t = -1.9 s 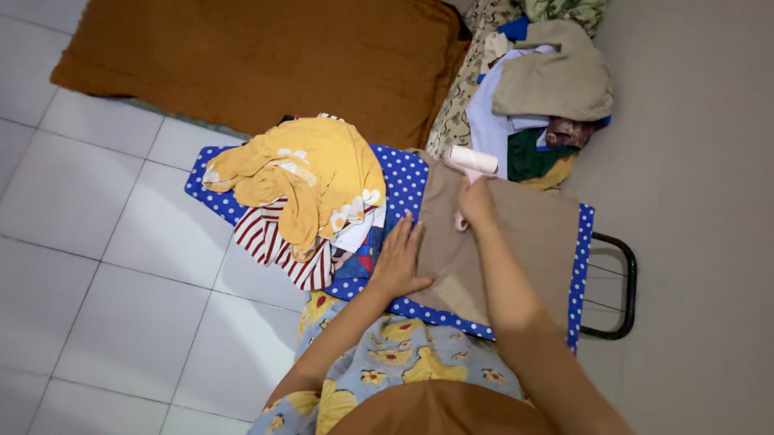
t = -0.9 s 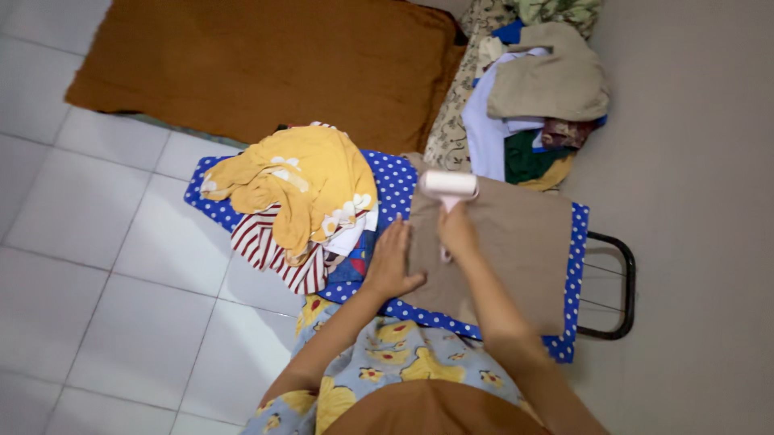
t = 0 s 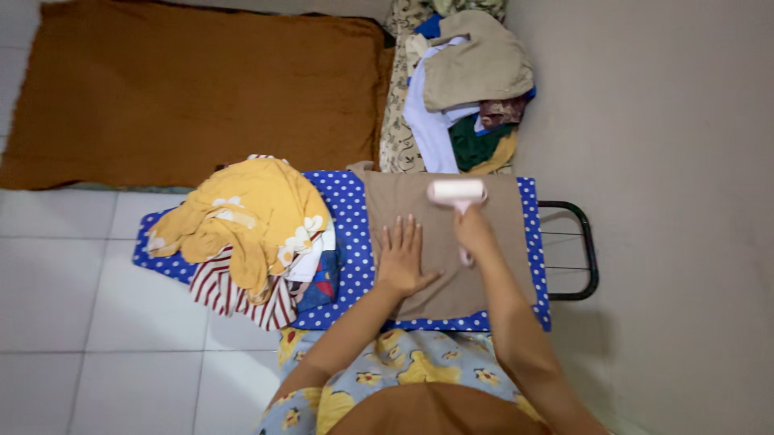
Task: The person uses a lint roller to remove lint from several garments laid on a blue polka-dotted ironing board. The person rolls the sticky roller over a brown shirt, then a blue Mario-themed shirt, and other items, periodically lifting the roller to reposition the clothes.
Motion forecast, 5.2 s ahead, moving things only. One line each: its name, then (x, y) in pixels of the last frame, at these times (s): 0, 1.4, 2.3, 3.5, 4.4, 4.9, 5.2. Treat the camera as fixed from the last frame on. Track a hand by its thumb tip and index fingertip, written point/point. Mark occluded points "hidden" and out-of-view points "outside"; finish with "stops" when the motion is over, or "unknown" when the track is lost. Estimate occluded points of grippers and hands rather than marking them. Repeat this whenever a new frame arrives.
pink lint roller: (458, 201) (465, 224) (461, 191) (567, 131) (400, 245) (497, 255) (519, 253)
light brown garment: (447, 245) (447, 245) (447, 245) (459, 178) (429, 233) stops
left hand: (440, 274)/(416, 224) (424, 267)/(411, 228) (423, 272)/(408, 231) (394, 165)/(392, 161) (359, 266)/(359, 266) stops
right hand: (458, 212)/(469, 213) (466, 234)/(474, 237) (458, 203)/(468, 205) (544, 156)/(556, 157) (423, 264)/(422, 248) (522, 264)/(522, 253) (543, 265)/(543, 261)

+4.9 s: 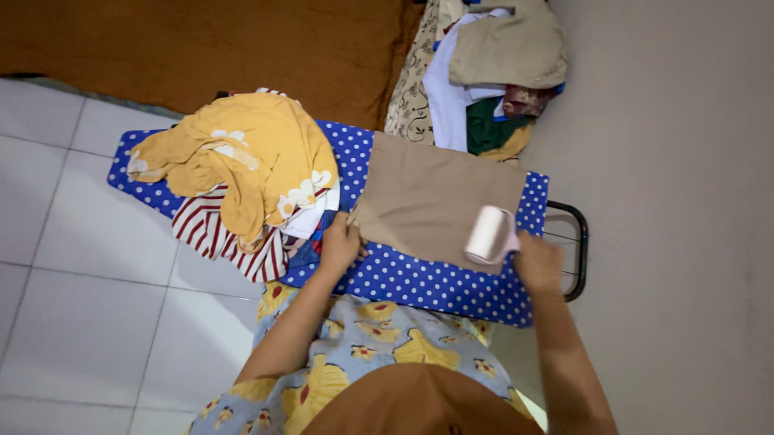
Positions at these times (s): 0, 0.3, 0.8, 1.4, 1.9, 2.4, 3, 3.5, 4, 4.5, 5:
pink lint roller: (495, 237) (517, 238) (386, 196) (532, 247) (428, 189) (421, 173) (493, 251) (526, 221) (522, 223) (467, 173) (449, 230)
light brown garment: (438, 202) (438, 200) (443, 203) (436, 200) (438, 202) (434, 199) (429, 204) (424, 205) (425, 213) (433, 213) (433, 213)
left hand: (356, 222)/(356, 224) (357, 220)/(359, 222) (352, 219)/(358, 223) (351, 218)/(358, 221) (353, 220)/(358, 222) (353, 215)/(359, 215) (352, 271)/(349, 262) (466, 271)/(476, 229) (475, 296)/(475, 290) (410, 219)/(395, 182) (408, 217)/(395, 179)
right hand: (517, 250)/(519, 239) (538, 254)/(538, 250) (416, 199)/(413, 192) (544, 264)/(552, 260) (419, 215)/(436, 184) (412, 199)/(425, 174) (487, 279)/(500, 250) (510, 252)/(537, 223) (509, 252)/(530, 225) (448, 198)/(472, 176) (439, 258)/(456, 231)

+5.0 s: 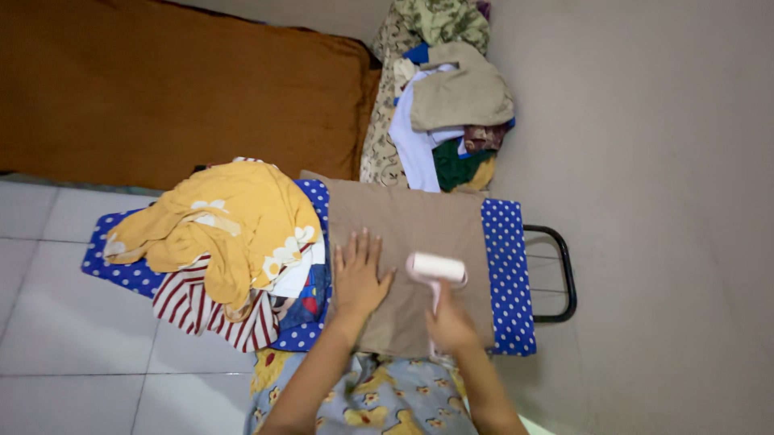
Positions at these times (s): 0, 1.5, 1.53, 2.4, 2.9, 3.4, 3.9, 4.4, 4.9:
pink lint roller: (437, 278) (436, 219) (435, 214) (428, 221) (433, 279) (420, 218) (425, 289) (410, 217) (424, 293)
right hand: (430, 308)/(444, 278) (429, 239)/(440, 217) (427, 234)/(439, 214) (422, 245)/(432, 223) (433, 309)/(438, 278) (417, 244)/(423, 221) (426, 320)/(429, 287) (405, 240)/(413, 217) (428, 322)/(427, 288)

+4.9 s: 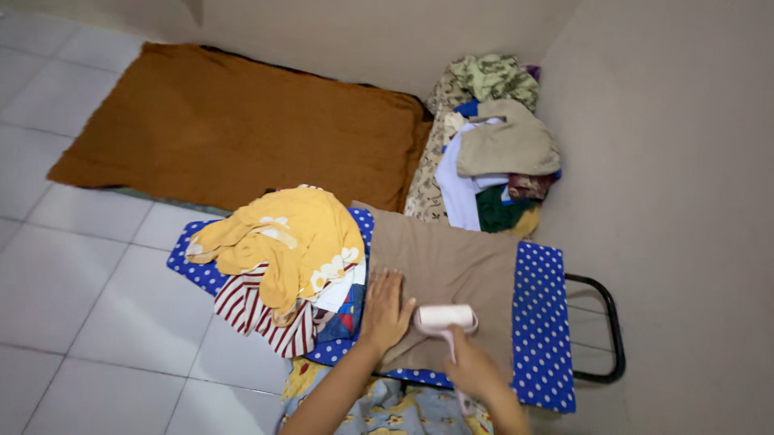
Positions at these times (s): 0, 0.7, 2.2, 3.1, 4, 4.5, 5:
pink lint roller: (446, 327) (435, 246) (444, 328) (443, 360) (460, 289) (459, 271) (458, 294)
left hand: (412, 300)/(398, 274) (411, 297)/(397, 272) (416, 300)/(400, 272) (430, 259)/(418, 239) (435, 272)/(423, 241) (428, 266)/(423, 243) (425, 265)/(422, 242)
right hand: (447, 357)/(449, 323) (426, 270)/(437, 249) (441, 360)/(444, 326) (452, 393)/(449, 358) (449, 310)/(463, 287) (450, 289)/(464, 269) (450, 318)/(461, 296)

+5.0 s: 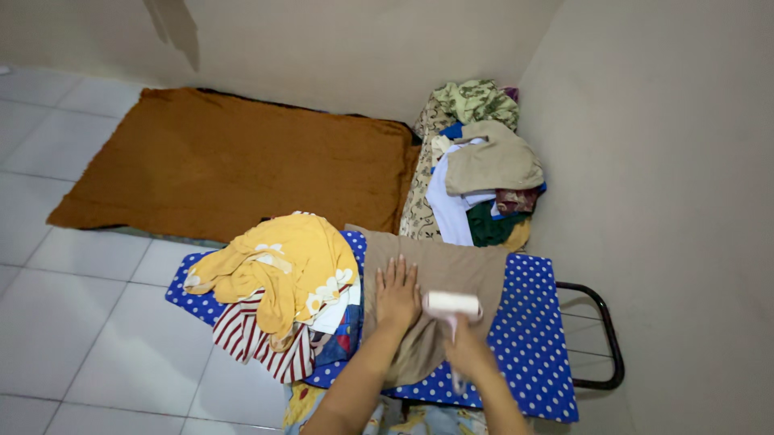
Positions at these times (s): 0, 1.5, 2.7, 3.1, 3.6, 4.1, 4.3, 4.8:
pink lint roller: (453, 314) (466, 264) (463, 263) (463, 334) (459, 255) (463, 339) (457, 304) (454, 302)
right hand: (447, 340)/(456, 317) (455, 283)/(468, 267) (451, 281)/(465, 265) (454, 358)/(464, 332) (450, 273)/(462, 256) (458, 363)/(465, 337) (453, 329)/(460, 305) (450, 326)/(457, 306)

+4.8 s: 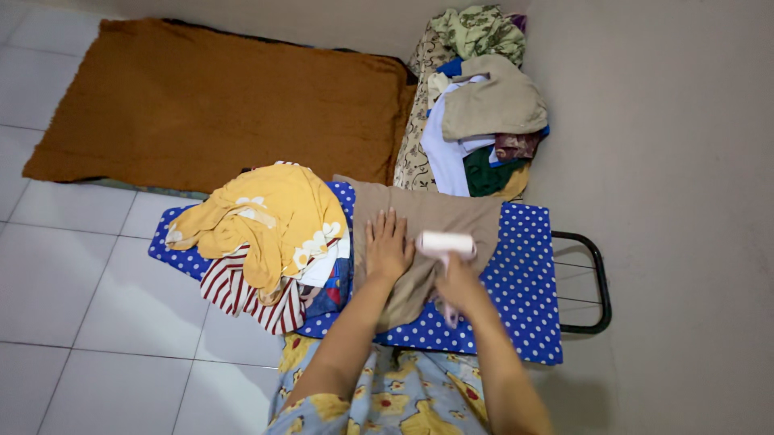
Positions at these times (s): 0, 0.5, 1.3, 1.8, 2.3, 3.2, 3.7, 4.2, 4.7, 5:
pink lint roller: (446, 254) (507, 282) (541, 293) (637, 130) (532, 285) (428, 261) (417, 249) (408, 233) (413, 269) (389, 202)
light brown garment: (422, 245) (418, 255) (418, 261) (462, 187) (432, 256) stops
left hand: (411, 241)/(402, 217) (388, 286)/(383, 271) (356, 304)/(361, 295) (384, 192)/(393, 189) (405, 290)/(398, 280) (404, 279)/(365, 240) (410, 280)/(369, 241) (390, 274)/(358, 240) (401, 274)/(367, 238) (402, 275)/(372, 238)
right hand: (441, 277)/(449, 257) (485, 309)/(501, 289) (507, 318)/(536, 298) (593, 181)/(638, 143) (531, 311)/(537, 290) (429, 286)/(431, 257) (425, 270)/(421, 245) (412, 251)/(410, 229) (418, 285)/(413, 265) (395, 224)/(392, 201)

